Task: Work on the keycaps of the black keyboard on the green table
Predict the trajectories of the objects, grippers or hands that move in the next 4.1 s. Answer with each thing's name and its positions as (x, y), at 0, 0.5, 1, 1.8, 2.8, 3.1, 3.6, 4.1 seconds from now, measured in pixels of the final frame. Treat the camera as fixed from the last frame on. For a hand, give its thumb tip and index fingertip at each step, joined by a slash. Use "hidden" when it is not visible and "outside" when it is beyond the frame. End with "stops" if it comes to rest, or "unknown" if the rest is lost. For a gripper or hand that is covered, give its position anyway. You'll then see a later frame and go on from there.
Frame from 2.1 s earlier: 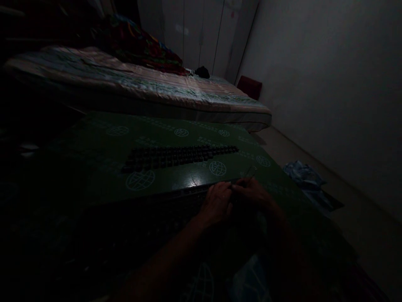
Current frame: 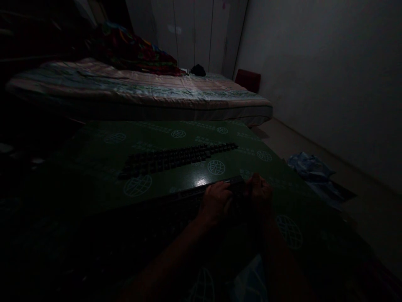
black keycap: hidden (227, 184) (226, 187) (224, 180) (216, 157) stops
left hand: (230, 199)/(234, 199) (226, 189)/(232, 191) (225, 191)/(230, 194) (221, 185)/(225, 187) (217, 195)/(220, 193) (217, 198)/(220, 195) stops
right hand: (256, 173)/(247, 186) (246, 180)/(240, 177) (230, 196)/(223, 188) (226, 185)/(225, 181) (217, 161)/(216, 159) (215, 161)/(213, 157) stops

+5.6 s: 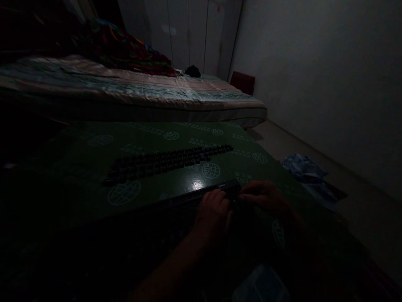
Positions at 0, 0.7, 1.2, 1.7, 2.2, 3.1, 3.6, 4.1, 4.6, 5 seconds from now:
black keycap: hidden hidden hidden hidden hidden (227, 184) (221, 181) (219, 175) (217, 157) (216, 157)
left hand: (229, 213)/(232, 208) (231, 215)/(235, 201) (233, 217)/(235, 202) (235, 210)/(235, 203) (235, 204)/(234, 203) (225, 189)/(226, 182) (218, 184)/(220, 179) (215, 183)/(216, 177) (217, 191)/(220, 190) (218, 192)/(221, 191)
right hand: (240, 198)/(241, 201) (235, 195)/(234, 199) (235, 195)/(239, 197) (237, 194)/(239, 197) (238, 193)/(244, 196) (241, 187)/(239, 188) (226, 187)/(219, 181) (221, 176)/(218, 175) (216, 161)/(212, 159) (215, 161)/(212, 157)

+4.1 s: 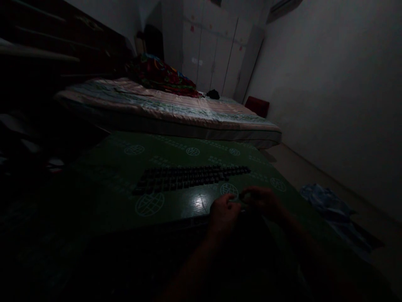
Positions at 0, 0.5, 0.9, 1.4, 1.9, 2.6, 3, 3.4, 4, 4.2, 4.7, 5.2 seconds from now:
black keycap: (242, 196) (236, 176) (234, 176) (234, 177) hidden hidden hidden hidden hidden hidden hidden hidden
left hand: (239, 205)/(239, 198) (240, 214)/(242, 213) (241, 216)/(243, 214) (242, 216)/(243, 214) (243, 215)/(244, 213) (256, 228)/(257, 227) (260, 238)/(263, 230) (261, 243)/(265, 228) (263, 243)/(268, 230) (263, 239)/(266, 230) (261, 229)/(266, 223) (265, 221)/(256, 214)
right hand: (245, 198)/(241, 196) (235, 180)/(231, 178) (234, 179)/(230, 176) (233, 179)/(230, 175) (257, 171)/(250, 178) (271, 220)/(272, 228) (266, 222)/(268, 228) (265, 223)/(270, 227) (270, 222)/(278, 229) (271, 221)/(279, 230) (273, 216)/(276, 227) (272, 225)/(263, 214)

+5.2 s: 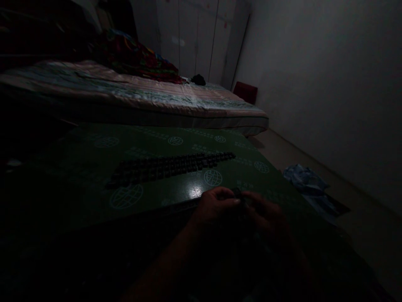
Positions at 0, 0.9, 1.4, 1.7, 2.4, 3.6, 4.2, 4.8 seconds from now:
black keycap: (239, 195) (228, 172) (224, 162) (224, 162) (222, 162) hidden hidden hidden
left hand: (240, 202)/(233, 197) (233, 200)/(228, 192) (233, 205)/(232, 200) (232, 206)/(233, 201) (232, 207)/(234, 202) (195, 171)/(191, 168) (193, 172)/(188, 169) (197, 173)/(193, 172)
right hand: (247, 206)/(240, 197) (227, 176)/(227, 172) (222, 171)/(222, 167) (222, 170)/(221, 166) (221, 168)/(219, 163) (230, 170)/(228, 169) (220, 167)/(217, 162) (219, 166)/(215, 164)

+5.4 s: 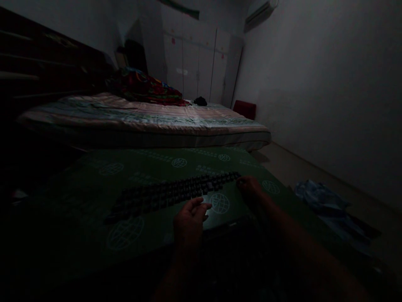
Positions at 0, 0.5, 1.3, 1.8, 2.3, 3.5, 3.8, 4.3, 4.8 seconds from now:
left hand: (207, 203)/(204, 200) (208, 205)/(206, 202) (209, 206)/(207, 203) (210, 206)/(208, 203) (211, 207)/(209, 204) (215, 210)/(214, 208) stops
right hand: (240, 185)/(236, 183) (241, 183)/(238, 180) (231, 187)/(228, 184) (224, 189)/(221, 187) (230, 189)/(227, 186) unknown

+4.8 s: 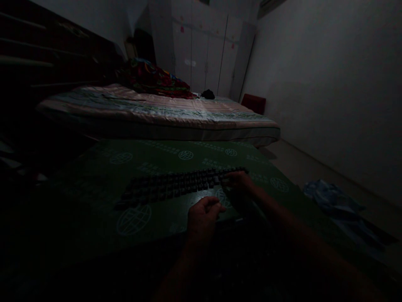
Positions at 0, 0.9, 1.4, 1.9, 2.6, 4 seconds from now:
right hand: (227, 184)/(224, 179) (228, 185)/(226, 187) (235, 191)/(234, 193) (237, 190)/(236, 191) (238, 190)/(236, 187) (241, 178)/(239, 176)

